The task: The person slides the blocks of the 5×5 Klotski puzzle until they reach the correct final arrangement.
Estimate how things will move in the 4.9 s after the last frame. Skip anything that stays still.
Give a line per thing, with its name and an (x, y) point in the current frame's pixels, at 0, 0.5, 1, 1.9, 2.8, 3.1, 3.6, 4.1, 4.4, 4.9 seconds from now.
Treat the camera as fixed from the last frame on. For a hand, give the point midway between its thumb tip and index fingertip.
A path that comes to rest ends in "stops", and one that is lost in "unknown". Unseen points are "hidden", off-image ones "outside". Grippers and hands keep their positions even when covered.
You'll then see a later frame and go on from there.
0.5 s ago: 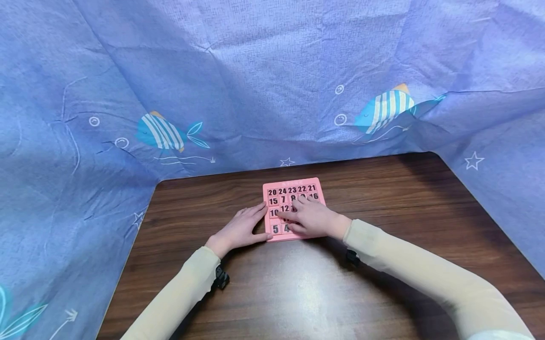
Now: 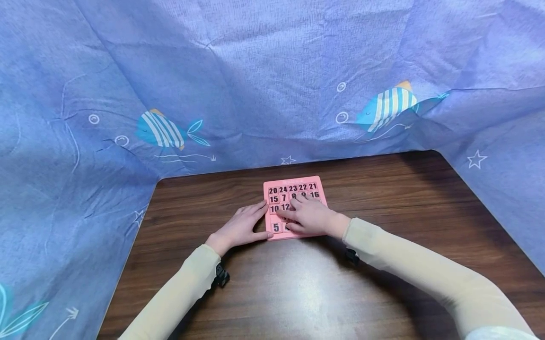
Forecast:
pink tile number 5: (276, 228) (276, 228) (275, 218) stops
pink tile number 4: (287, 227) (287, 227) (287, 227) (283, 227) (276, 227) stops
pink tile number 3: hidden hidden hidden hidden (299, 226) (291, 226) stops
right hand: (281, 221) (284, 237) (282, 227) (286, 237) (305, 237) (297, 237) (298, 236) (316, 234) (310, 235) (307, 235)

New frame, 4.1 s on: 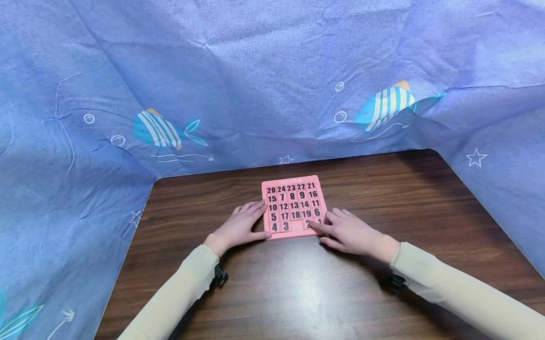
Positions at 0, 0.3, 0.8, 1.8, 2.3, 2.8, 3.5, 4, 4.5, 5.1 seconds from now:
pink tile number 2: (308, 224) (302, 224) (298, 225) stops
pink tile number 1: (319, 223) hidden hidden (310, 224) stops
right hand: (315, 234) (309, 235) (305, 234) (318, 233) (319, 221) (323, 231) (320, 211) (322, 221) (322, 221) (317, 203)

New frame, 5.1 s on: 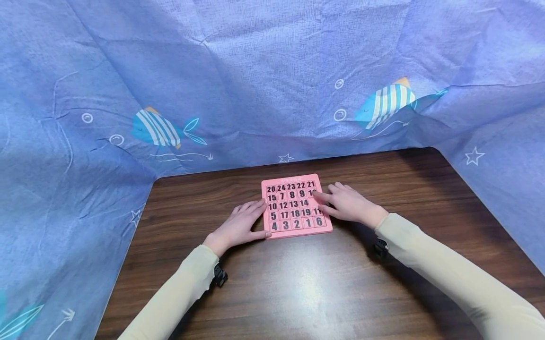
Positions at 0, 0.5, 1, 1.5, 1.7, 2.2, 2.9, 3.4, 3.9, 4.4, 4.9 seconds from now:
right hand: (317, 202) (318, 209) (317, 202) (314, 194) (315, 197) (316, 202) (317, 203) (303, 193) (312, 192) (293, 194) (301, 193)

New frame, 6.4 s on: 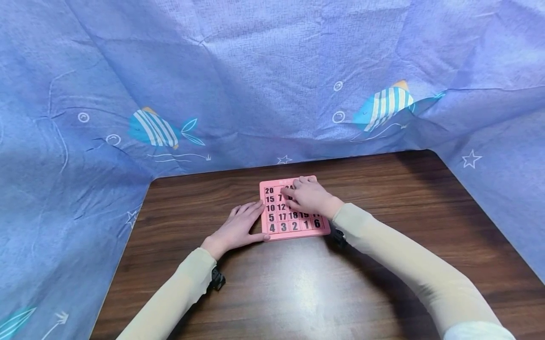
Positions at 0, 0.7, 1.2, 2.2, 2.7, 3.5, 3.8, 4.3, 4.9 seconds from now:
right hand: (283, 197) (283, 198) (275, 208) (275, 213) (273, 206) (276, 223) (275, 216) (277, 238) (278, 231)

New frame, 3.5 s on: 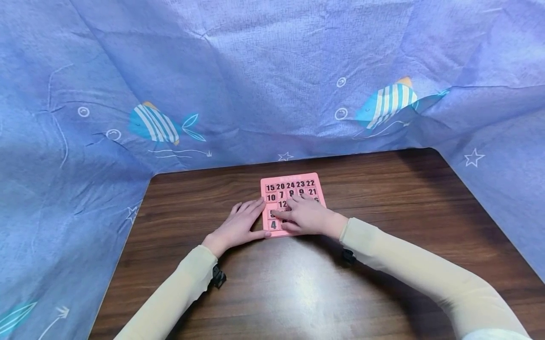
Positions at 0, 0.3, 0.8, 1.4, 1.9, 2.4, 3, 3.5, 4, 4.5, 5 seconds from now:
pink tile number 3: (285, 224) (285, 224) (285, 224) (283, 224) (281, 224) (273, 225) stops
pink tile number 2: (296, 223) (296, 223) (296, 223) (296, 223) (296, 223) (296, 223) (290, 223) (285, 224) stops
pink tile number 1: (307, 222) (307, 222) (307, 222) (307, 222) (307, 222) (307, 222) (307, 222) (307, 222) (308, 223) (299, 223) (296, 223)
right hand: (277, 221) (276, 213) (278, 235) (279, 228) (289, 236) (291, 234) (296, 235) (299, 233) (316, 231) (306, 232) (312, 229)

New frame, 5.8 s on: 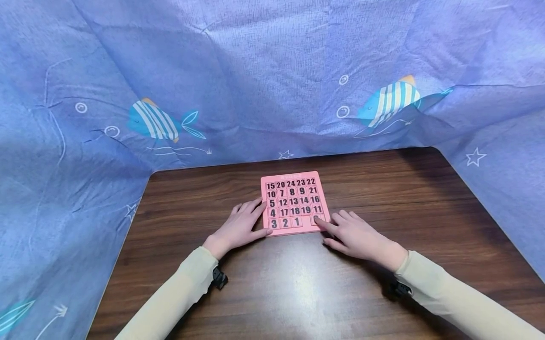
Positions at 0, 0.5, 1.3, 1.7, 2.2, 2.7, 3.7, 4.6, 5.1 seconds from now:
pink tile number 11: (318, 209) (318, 209) (318, 213) (320, 220) stops
pink tile number 16: (315, 199) (315, 199) (315, 199) (315, 199) (315, 203) (318, 210) stops
pink tile number 21: (313, 190) (313, 190) (313, 190) (313, 190) (313, 190) (313, 190) (315, 199) stops
right hand: (321, 232) (310, 233) (324, 223) (325, 220) (322, 213) (321, 218) (319, 208) (315, 189) (317, 196)

